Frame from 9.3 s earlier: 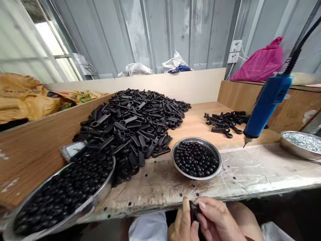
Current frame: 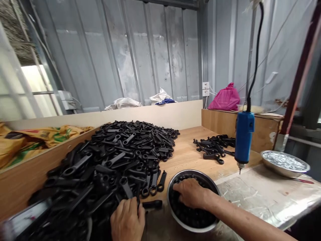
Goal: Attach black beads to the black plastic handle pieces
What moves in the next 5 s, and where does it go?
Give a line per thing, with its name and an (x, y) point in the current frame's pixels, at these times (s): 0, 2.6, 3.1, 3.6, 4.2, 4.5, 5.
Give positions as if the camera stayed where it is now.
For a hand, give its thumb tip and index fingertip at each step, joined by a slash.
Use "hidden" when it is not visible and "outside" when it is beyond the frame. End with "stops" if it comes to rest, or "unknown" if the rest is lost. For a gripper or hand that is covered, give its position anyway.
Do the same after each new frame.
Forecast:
black plastic handle piece: (127, 189) outside outside outside (192, 148) (189, 145) (189, 145)
black plastic handle piece: (152, 204) (152, 204) (152, 204) (152, 204) (157, 208) (157, 213) (161, 234)
right hand: (182, 197)/(177, 193) outside outside outside (189, 143)/(190, 142) (184, 164)/(183, 167) (190, 208)/(185, 203)

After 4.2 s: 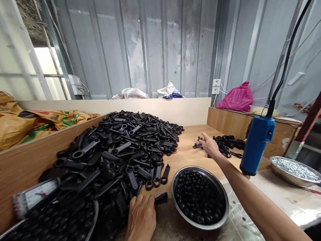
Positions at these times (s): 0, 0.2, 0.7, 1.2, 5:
black plastic handle piece: (160, 199) (161, 204) (166, 225) outside outside
right hand: (197, 139)/(198, 139) (191, 160)/(188, 163) (194, 203)/(189, 198) (200, 202)/(193, 202) outside

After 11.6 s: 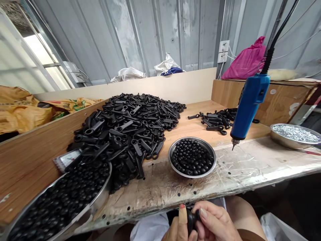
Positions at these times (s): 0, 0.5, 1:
black plastic handle piece: (189, 211) (193, 214) (181, 138)

